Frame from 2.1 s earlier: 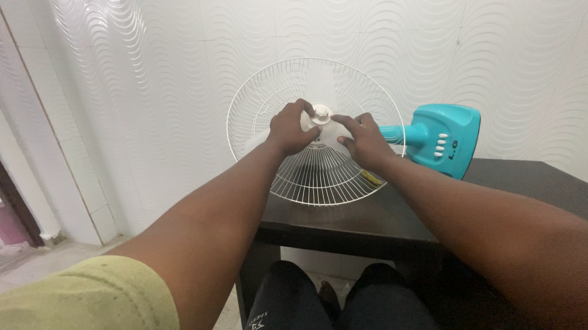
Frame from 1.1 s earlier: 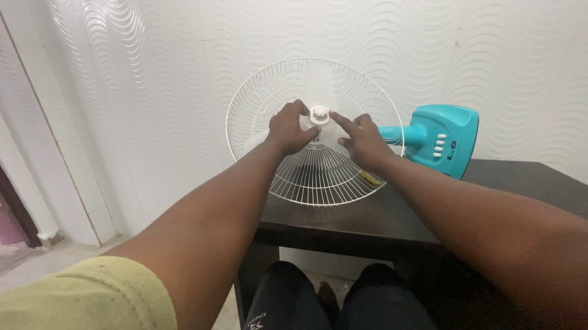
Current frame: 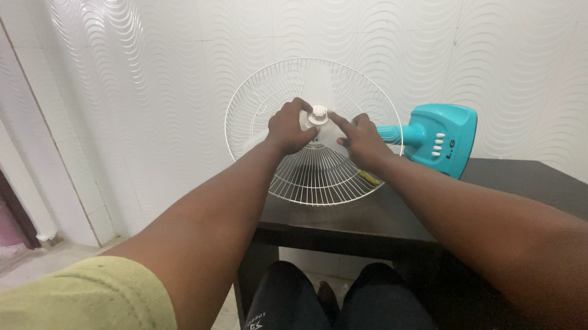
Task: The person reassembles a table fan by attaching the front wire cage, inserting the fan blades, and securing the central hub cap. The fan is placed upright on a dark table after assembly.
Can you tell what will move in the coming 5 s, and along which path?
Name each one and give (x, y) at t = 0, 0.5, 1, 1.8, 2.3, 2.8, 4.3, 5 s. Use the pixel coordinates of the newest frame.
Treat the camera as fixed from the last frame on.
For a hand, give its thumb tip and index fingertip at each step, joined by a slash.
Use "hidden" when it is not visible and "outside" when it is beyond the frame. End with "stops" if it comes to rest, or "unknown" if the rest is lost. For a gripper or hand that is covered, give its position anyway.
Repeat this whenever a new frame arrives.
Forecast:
left hand: (317, 130)/(308, 110) (317, 131)/(311, 111) (316, 133)/(303, 111) (317, 133)/(306, 108) (317, 133)/(308, 109) (318, 132)/(310, 116) (325, 120)/(315, 109) (324, 122)/(325, 110)
right hand: (338, 142)/(328, 117) (338, 143)/(329, 115) (338, 142)/(330, 113) (339, 141)/(330, 115) (338, 142)/(328, 117) (339, 141)/(331, 114) (339, 144)/(349, 111) (339, 145)/(348, 114)

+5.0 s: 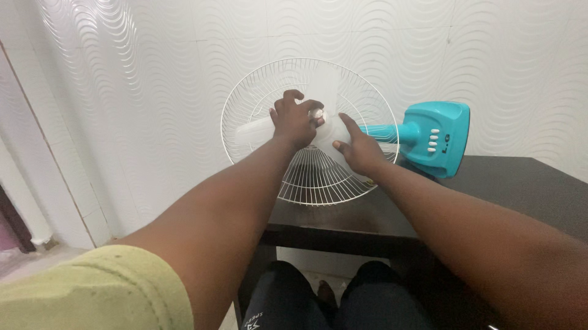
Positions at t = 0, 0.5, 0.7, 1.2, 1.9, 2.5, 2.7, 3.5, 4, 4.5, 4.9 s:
left hand: (319, 122)/(320, 109) (321, 116)/(317, 108) (315, 118)/(320, 109) (313, 124)/(322, 106) (321, 116)/(320, 109) (318, 119)/(321, 112) (317, 120)/(325, 115) (325, 112)/(304, 120) (322, 104)/(308, 118) (325, 112)/(308, 116) (324, 111)/(306, 121)
right hand: (335, 144)/(343, 113) (313, 159)/(335, 138) (318, 148)/(331, 139) (348, 134)/(358, 122) (335, 153)/(344, 152) (311, 160)/(327, 177) (330, 148)/(345, 133) (340, 147)/(348, 137) (305, 158)/(307, 175) (342, 146)/(363, 124) (355, 131)/(364, 128)

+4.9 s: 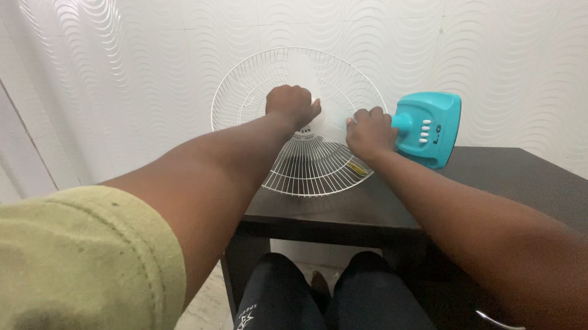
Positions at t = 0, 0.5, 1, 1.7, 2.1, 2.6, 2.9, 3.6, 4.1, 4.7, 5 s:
white hub cap: hidden hidden hidden hidden hidden hidden hidden hidden (309, 99) (308, 100) (300, 107)
left hand: (318, 102)/(299, 112) (314, 95)/(301, 111) (318, 102)/(302, 104) (318, 98)/(301, 109) (316, 97)/(302, 110) (316, 103)/(302, 103) (318, 104)/(301, 109) (317, 99)/(302, 108) (316, 101)/(299, 104) (316, 102)/(298, 105) (321, 123)/(301, 115)
right hand: (349, 122)/(358, 119) (295, 158)/(303, 167) (330, 138)/(347, 114) (342, 130)/(350, 136) (294, 150)/(303, 159) (331, 138)/(350, 110) (351, 129)/(357, 133) (317, 157)/(323, 167) (322, 171)/(333, 182) (323, 173)/(337, 188) (324, 179)/(336, 185)

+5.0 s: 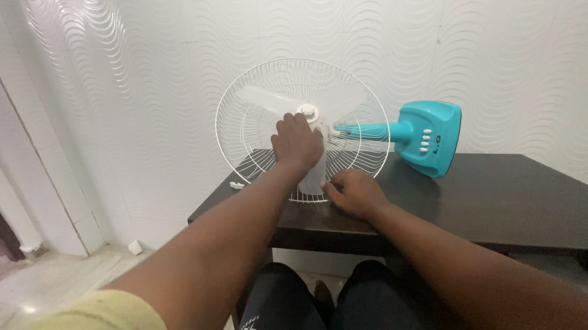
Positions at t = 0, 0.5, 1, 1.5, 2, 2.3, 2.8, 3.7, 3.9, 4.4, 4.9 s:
translucent three-blade fan rotor: (313, 121) (306, 123) (302, 126) (301, 125) (299, 122) stops
left hand: (320, 130)/(301, 123) (320, 169)/(309, 144) (296, 172)/(300, 148) (299, 172)/(298, 146) (300, 164)/(297, 143) (281, 154)/(271, 140) (228, 164)/(223, 167) (232, 168)/(230, 172) (229, 167)/(231, 173) (235, 164)/(231, 175) (236, 181)/(235, 181)
right hand: (323, 185)/(335, 191) (334, 180)/(340, 180) (362, 172)/(384, 141) (363, 171)/(376, 157) (357, 170)/(373, 155) (354, 172)/(362, 164) (353, 172)/(365, 160) (353, 171)/(358, 163) (352, 172)/(357, 164) (354, 171)/(360, 164) (352, 172)/(366, 161)

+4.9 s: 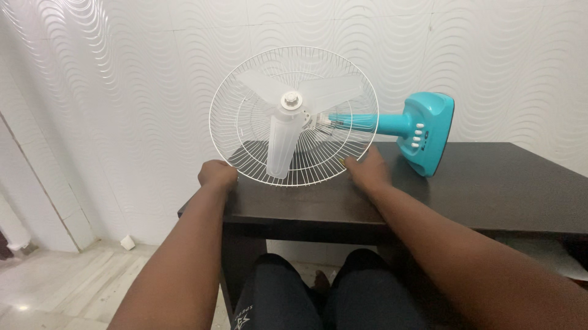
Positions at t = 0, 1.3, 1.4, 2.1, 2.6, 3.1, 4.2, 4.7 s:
small white plastic fastener: hidden (340, 145) (340, 146) (332, 156) (340, 155) (389, 127) (370, 95) (357, 98)
left hand: (230, 171)/(229, 171) (342, 143)/(334, 145) (343, 143)/(333, 145) (331, 149)/(325, 154) (335, 147)/(325, 152) (346, 172)/(340, 170) (351, 174)/(337, 175) (344, 178)/(336, 178)
right hand: (347, 160)/(360, 149) (343, 158)/(361, 150) (342, 157)/(360, 152) (346, 159)/(352, 149) (338, 154)/(344, 152) (381, 123)/(390, 128) (369, 97)/(374, 100) (363, 94)/(362, 98)

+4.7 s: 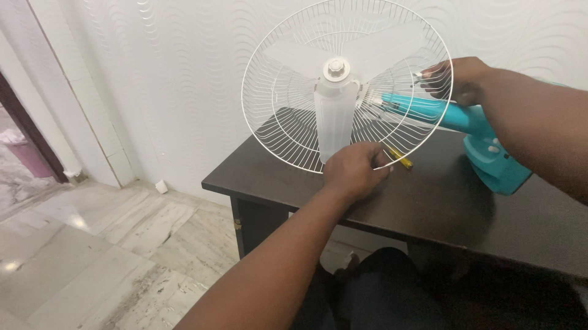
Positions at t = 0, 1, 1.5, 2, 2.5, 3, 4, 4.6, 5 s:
teal table fan with white wire cage: (388, 102) (390, 104) (389, 103) (390, 103) (396, 103) (394, 105) (392, 103) (428, 59) (436, 44)
small white plastic fastener: (419, 77) (411, 86) (410, 87) (410, 86) (417, 84) (414, 92) (410, 90) (445, 43) (459, 28)
left hand: (388, 171)/(378, 170) (389, 170)/(378, 172) (387, 170)/(377, 171) (387, 172)/(378, 170) (389, 172)/(378, 172) (390, 173)/(381, 171) (280, 139)/(250, 142) (280, 54)/(265, 35) outside
right hand: (427, 73)/(424, 78) (413, 85)/(410, 81) (415, 84)/(411, 84) (416, 85)/(409, 75) (422, 91)/(421, 75) (415, 125)/(414, 80) (412, 122)/(418, 84) (425, 85)/(436, 44) (419, 65)/(463, 30)

